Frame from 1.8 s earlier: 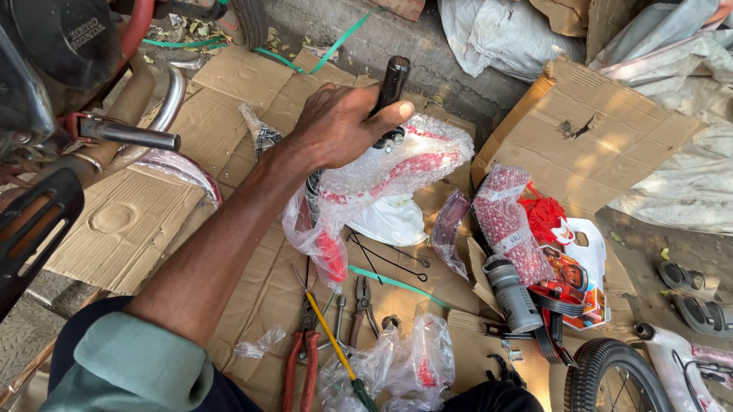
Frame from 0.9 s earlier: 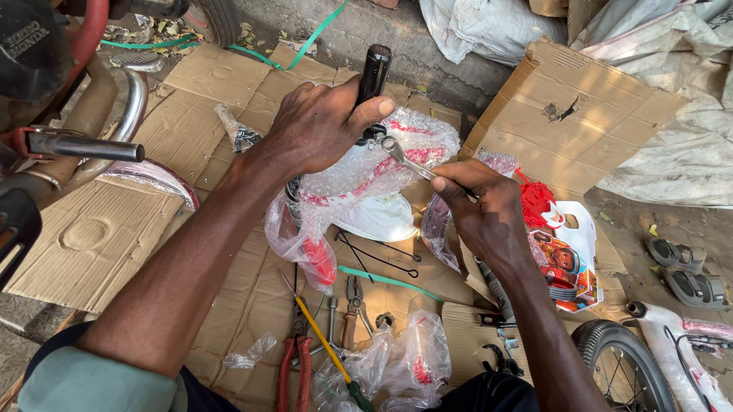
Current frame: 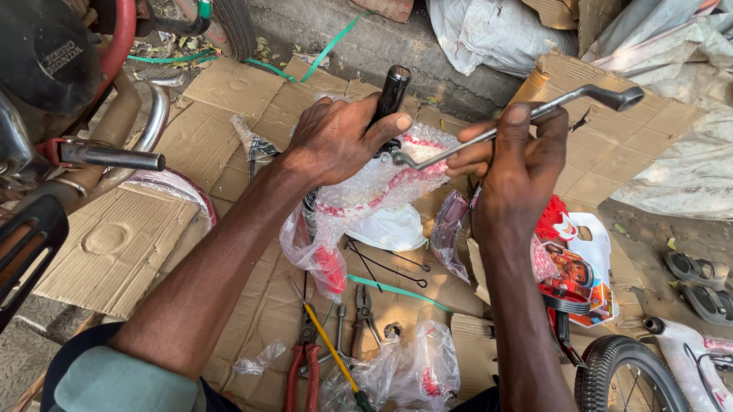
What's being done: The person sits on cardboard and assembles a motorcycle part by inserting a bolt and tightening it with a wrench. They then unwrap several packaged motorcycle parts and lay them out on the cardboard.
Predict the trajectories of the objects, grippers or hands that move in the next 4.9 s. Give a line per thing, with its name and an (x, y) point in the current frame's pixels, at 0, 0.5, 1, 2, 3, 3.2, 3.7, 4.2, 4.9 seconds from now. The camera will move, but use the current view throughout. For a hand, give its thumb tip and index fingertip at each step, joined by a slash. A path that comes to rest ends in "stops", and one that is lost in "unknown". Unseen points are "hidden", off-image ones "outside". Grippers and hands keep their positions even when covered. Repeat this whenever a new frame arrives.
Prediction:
silver offset ring wrench: (518, 119) (495, 68) (459, 177) (493, 100) (499, 118) (496, 111) (501, 101) (490, 130) (491, 125)
left hand: (408, 121)/(378, 126) (411, 118)/(381, 120) (409, 115)/(374, 119) (406, 114)/(372, 118) (406, 111)/(375, 113) (409, 111)/(382, 101) (407, 114)/(379, 108) stops
right hand: (520, 108)/(515, 110) (482, 75)/(478, 81) (461, 182)/(489, 175) (453, 138)/(442, 144) (439, 154)/(451, 148) (436, 152)/(443, 146) (437, 146)/(443, 138) (438, 155)/(449, 153) (437, 156)/(447, 150)

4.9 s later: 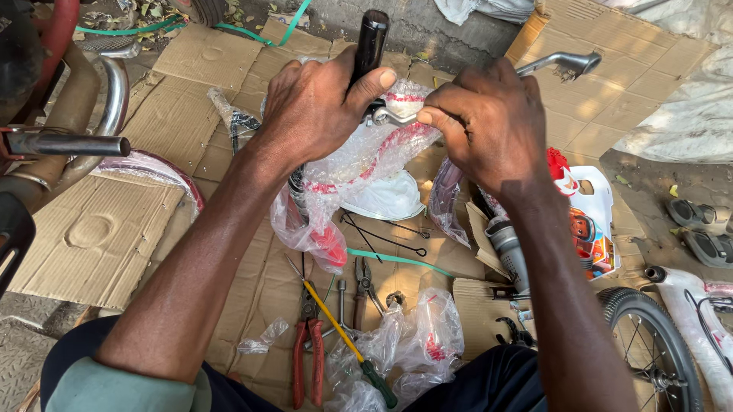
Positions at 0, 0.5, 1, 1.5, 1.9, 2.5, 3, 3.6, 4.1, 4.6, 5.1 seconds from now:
silver offset ring wrench: (487, 87) (490, 87) (468, 122) (443, 157) (418, 157) (464, 162) (498, 54) (490, 68) (474, 119) (445, 167) (421, 172)
right hand: (428, 126)/(439, 119) (435, 127)/(446, 124) (425, 131)/(433, 129) (418, 149)/(419, 151) (404, 136)/(396, 153) (435, 154)/(433, 153) (436, 121)/(440, 111) (434, 128)/(443, 120) (435, 136)/(436, 139) (417, 157)/(414, 162) (406, 159)/(399, 167)

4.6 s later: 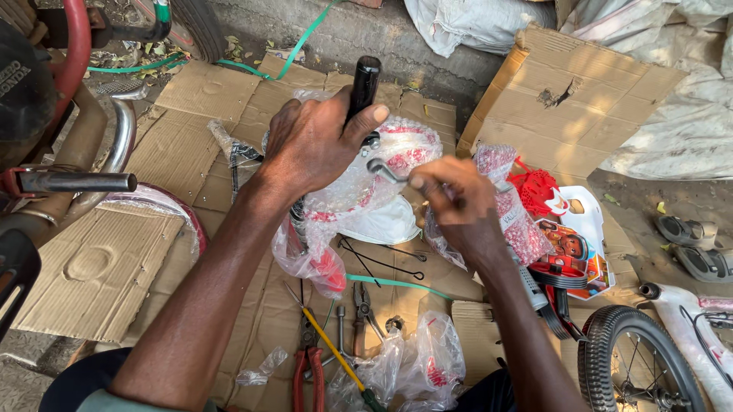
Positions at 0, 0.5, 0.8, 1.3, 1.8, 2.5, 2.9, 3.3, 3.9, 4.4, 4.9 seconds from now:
silver offset ring wrench: (441, 187) (419, 191) (477, 114) (484, 107) (439, 187) (444, 181) (420, 180) (486, 105) (486, 98) (404, 186) (466, 92)
right hand: (414, 178)/(412, 182) (403, 180)/(398, 188) (425, 148)/(434, 143) (434, 155)/(440, 151) (411, 172)/(408, 178) (417, 173)/(416, 171) (403, 154)/(397, 165) (437, 151)/(440, 145) (423, 144)/(425, 134) (396, 168)/(386, 181) (403, 144)/(407, 130)

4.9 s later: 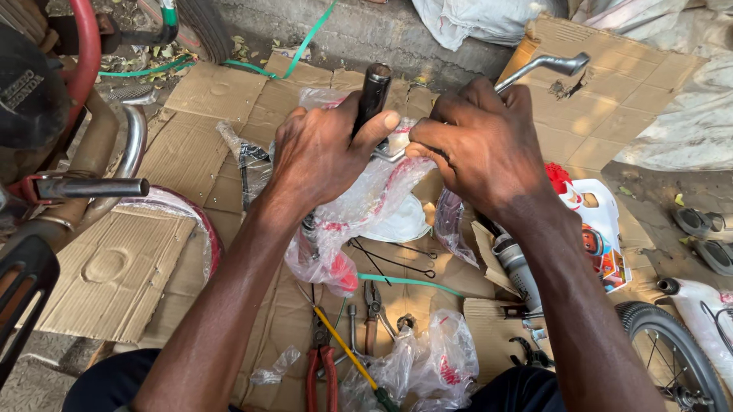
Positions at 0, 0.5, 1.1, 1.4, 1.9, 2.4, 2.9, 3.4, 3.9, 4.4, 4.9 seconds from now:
silver offset ring wrench: (475, 106) (485, 91) (458, 180) (484, 116) (491, 128) (402, 215) (481, 146) (414, 203) (412, 202) (445, 180) (474, 125)
left hand: (395, 118)/(364, 118) (398, 124)/(366, 126) (398, 122)/(367, 121) (395, 124)/(360, 125) (402, 128)/(369, 125) (392, 126)/(365, 128) (397, 130)/(365, 128) (395, 125)/(362, 126) (397, 130)/(363, 132) (394, 129)/(362, 133) (391, 126)/(357, 129)
right hand: (412, 159)/(415, 144) (443, 146)/(433, 140) (424, 181)/(430, 184) (411, 166)/(433, 150) (426, 172)/(439, 162) (396, 200)/(393, 204) (417, 171)/(432, 157) (403, 189)/(398, 205) (402, 170)/(393, 184) (410, 164)/(409, 173) (426, 157)/(434, 155)

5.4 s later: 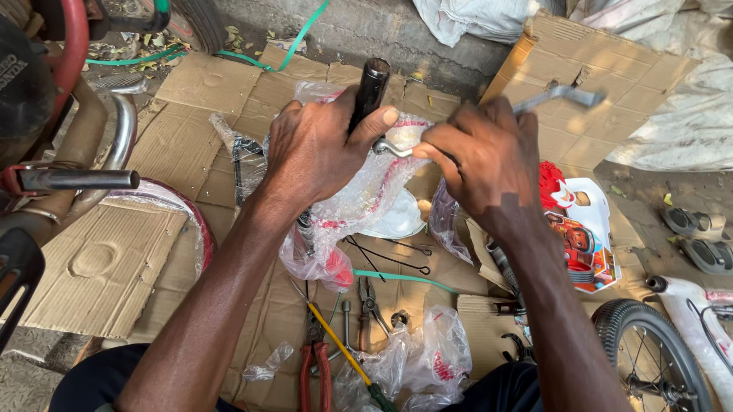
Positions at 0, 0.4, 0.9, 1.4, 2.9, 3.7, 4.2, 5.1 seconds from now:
silver offset ring wrench: (481, 124) (422, 196) (415, 191) (424, 183) (482, 113) (434, 191) (417, 192) (439, 179)
left hand: (390, 117)/(358, 117) (397, 113)/(365, 109) (397, 118)/(360, 121) (393, 117)/(364, 111) (381, 161)/(361, 119) (381, 172)/(353, 124) (383, 164)/(356, 124) (388, 156)/(369, 120)
right hand: (436, 159)/(438, 153) (402, 185)/(396, 194) (404, 176)/(395, 191) (411, 158)/(402, 171) (434, 166)/(431, 149) (405, 187)/(404, 195) (404, 179)/(403, 194) (406, 161)/(404, 166)

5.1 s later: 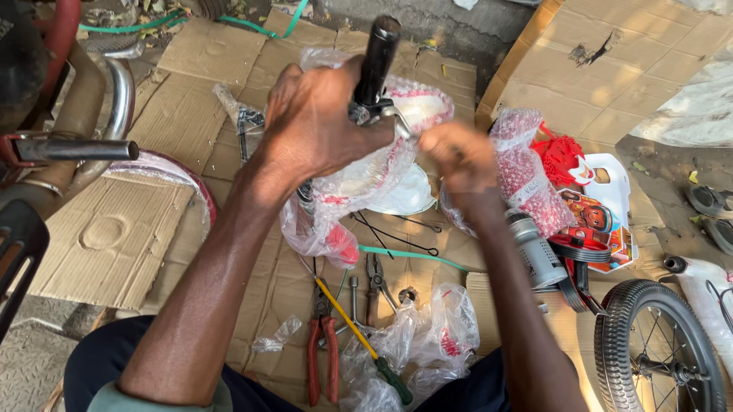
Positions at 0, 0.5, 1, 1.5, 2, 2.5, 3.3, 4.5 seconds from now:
silver offset ring wrench: (447, 149) (454, 136) (451, 139) (464, 130) (502, 74) (426, 159) (455, 157) (454, 152)
left hand: (393, 124)/(373, 83) (385, 128)/(362, 90) (395, 129)/(377, 84) (387, 130)/(365, 92) (393, 135)/(370, 93) (397, 140)/(372, 99) (391, 146)/(362, 105) (387, 149)/(361, 108)
right hand: (412, 129)/(409, 135) (417, 121)/(417, 126) (421, 128)/(420, 134) (431, 122)/(429, 129) (445, 122)/(455, 113) (412, 158)/(410, 164) (423, 158)/(423, 155) (425, 154)/(428, 150)

